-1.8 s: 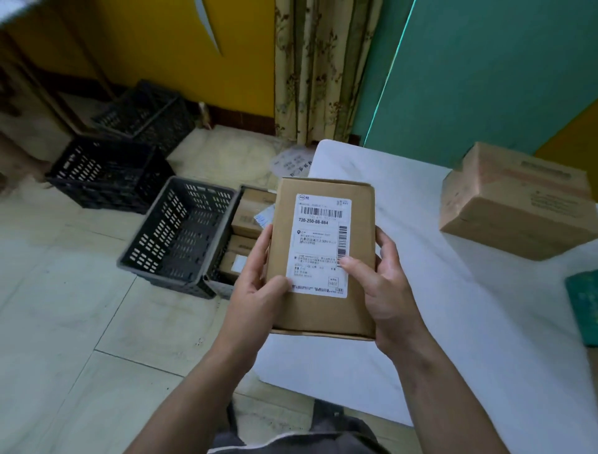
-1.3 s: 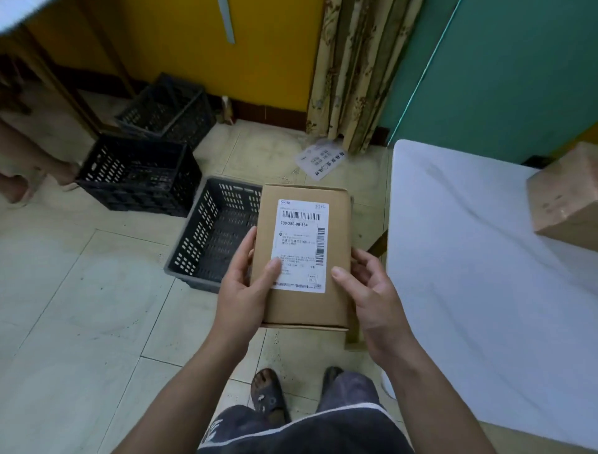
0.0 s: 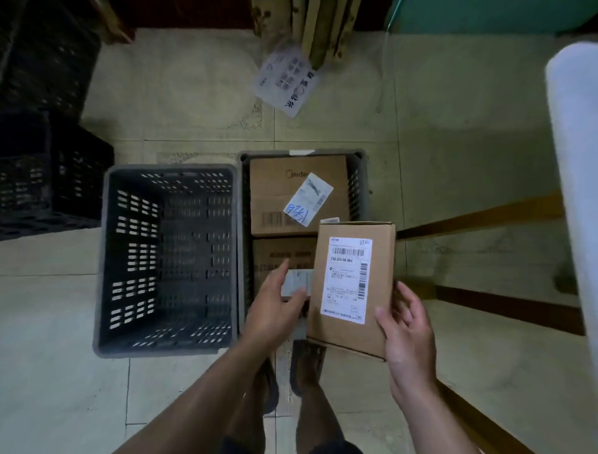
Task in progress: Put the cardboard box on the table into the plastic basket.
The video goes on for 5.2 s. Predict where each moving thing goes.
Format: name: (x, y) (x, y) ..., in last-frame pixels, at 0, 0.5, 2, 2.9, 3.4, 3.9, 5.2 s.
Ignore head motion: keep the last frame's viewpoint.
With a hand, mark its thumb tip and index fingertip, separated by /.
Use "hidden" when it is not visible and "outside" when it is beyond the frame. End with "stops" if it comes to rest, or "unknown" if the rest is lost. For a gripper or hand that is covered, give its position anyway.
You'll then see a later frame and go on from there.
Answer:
flat brown cardboard box with white label: (351, 286) (366, 229) (350, 187) (359, 197) (359, 197) hidden hidden
left hand: (311, 282)/(287, 252) (313, 252)/(311, 221) (295, 255)/(305, 219) (317, 246)/(316, 225) outside unknown
right hand: (375, 302)/(398, 278) (371, 244)/(390, 230) (355, 203)/(356, 196) (365, 233)/(365, 223) outside unknown

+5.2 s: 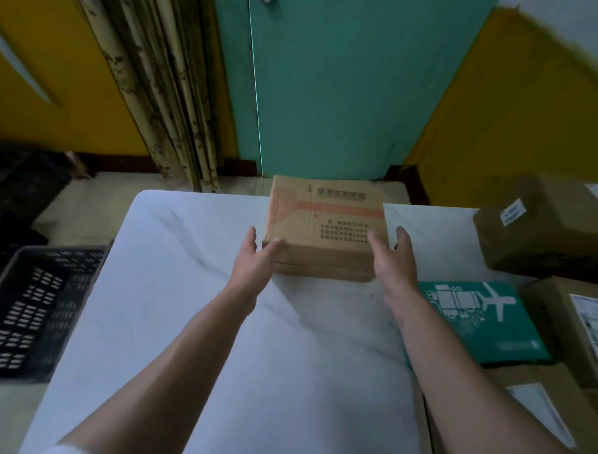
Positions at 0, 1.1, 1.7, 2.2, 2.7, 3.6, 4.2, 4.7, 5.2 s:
cardboard box with red printed stripe: (325, 227) (300, 287) (283, 292) (287, 296) (286, 294) (275, 285) (268, 284) (261, 295) (259, 306)
left hand: (277, 235)/(251, 222) (233, 326)/(229, 301) (206, 314)/(218, 295) (207, 347)/(220, 316) (207, 316)/(226, 307) (232, 312)/(195, 257) (228, 308)/(183, 256) (220, 330)/(185, 293) (230, 337)/(202, 308)
right hand: (370, 229)/(398, 225) (341, 304)/(344, 295) (322, 356)/(324, 315) (313, 359)/(332, 313) (333, 323)/(333, 308) (317, 302)/(340, 290) (300, 300)/(317, 306) (285, 302)/(299, 287) (263, 319)/(298, 284)

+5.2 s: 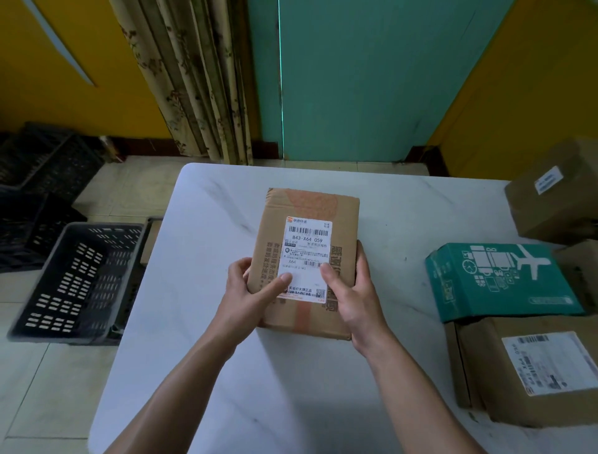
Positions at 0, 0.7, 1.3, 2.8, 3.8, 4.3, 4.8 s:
cardboard box with red printed stripe: (306, 262) (318, 253) (323, 238) (324, 238) (325, 234) stops
left hand: (295, 275)/(261, 257) (291, 264)/(270, 230) (297, 203)/(270, 179) (301, 221)/(273, 175) (298, 227)/(270, 180) (298, 229)/(272, 178) (301, 223)/(270, 189)
right hand: (317, 266)/(344, 240) (339, 259)/(361, 217) (347, 252)/(376, 201) (352, 250)/(373, 202) (349, 243)/(370, 200) stops

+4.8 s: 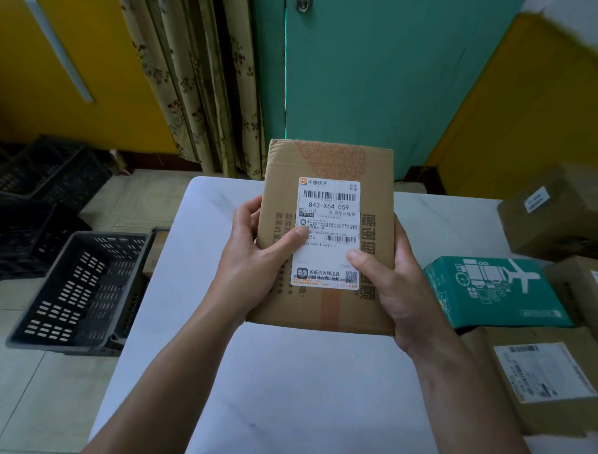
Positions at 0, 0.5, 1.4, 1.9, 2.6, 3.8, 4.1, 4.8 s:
cardboard box with red printed stripe: (325, 237) (327, 236) (317, 232) (288, 235) (250, 262) (67, 328) outside (1, 279)
left hand: (304, 229)/(276, 198) (301, 241)/(278, 193) (291, 239)/(266, 194) (263, 245)/(237, 193) (219, 280)/(198, 214) (50, 367)/(13, 347) outside outside
right hand: (348, 252)/(365, 209) (350, 253)/(364, 211) (341, 249)/(358, 208) (312, 255)/(341, 219) (265, 303)/(299, 240) (70, 357)/(144, 315) outside/(73, 313) (46, 257)/(86, 245)

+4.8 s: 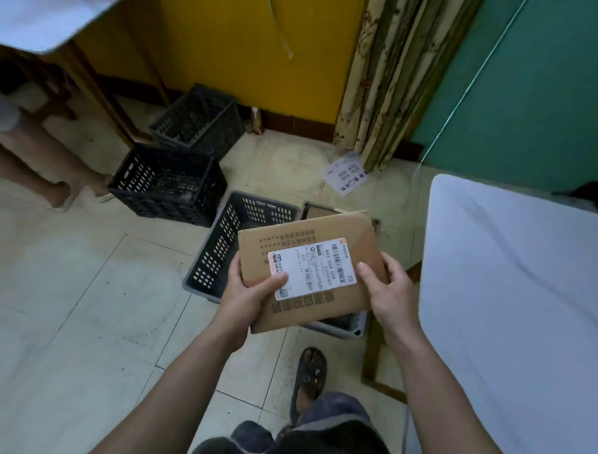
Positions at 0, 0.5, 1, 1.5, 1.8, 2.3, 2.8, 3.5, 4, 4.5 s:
left hand: (288, 279)/(253, 249) (290, 261)/(274, 242) (291, 271)/(281, 255) (296, 269)/(287, 254) (296, 267)/(288, 254) (299, 270)/(291, 255) (306, 255)/(305, 245) (332, 227)/(338, 219) (462, 299)/(470, 286) outside
right hand: (360, 259)/(378, 247) (352, 263)/(369, 258) (339, 281)/(354, 280) (335, 276)/(350, 275) (331, 279)/(347, 276) (332, 280)/(351, 277) (331, 264)/(345, 261) (364, 235)/(379, 234) (505, 339)/(521, 330) outside

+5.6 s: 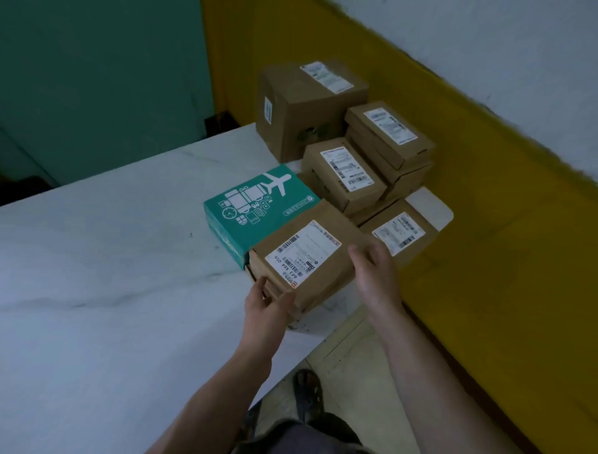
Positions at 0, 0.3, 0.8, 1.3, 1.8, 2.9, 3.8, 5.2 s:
creased taped cardboard box with white label: (308, 257) (306, 256) (301, 266) (218, 287) (110, 286) (90, 262) (83, 262) (81, 255)
left hand: (288, 287)/(268, 270) (293, 283)/(272, 277) (281, 296)/(258, 288) (146, 309)/(130, 300) (37, 298)/outside outside outside outside
right hand: (349, 243)/(356, 236) (350, 226)/(362, 217) (346, 250)/(347, 246) (256, 312)/(266, 280) (126, 335)/(177, 281) (90, 216)/(73, 196) (85, 215)/(65, 190) (81, 207)/(64, 188)

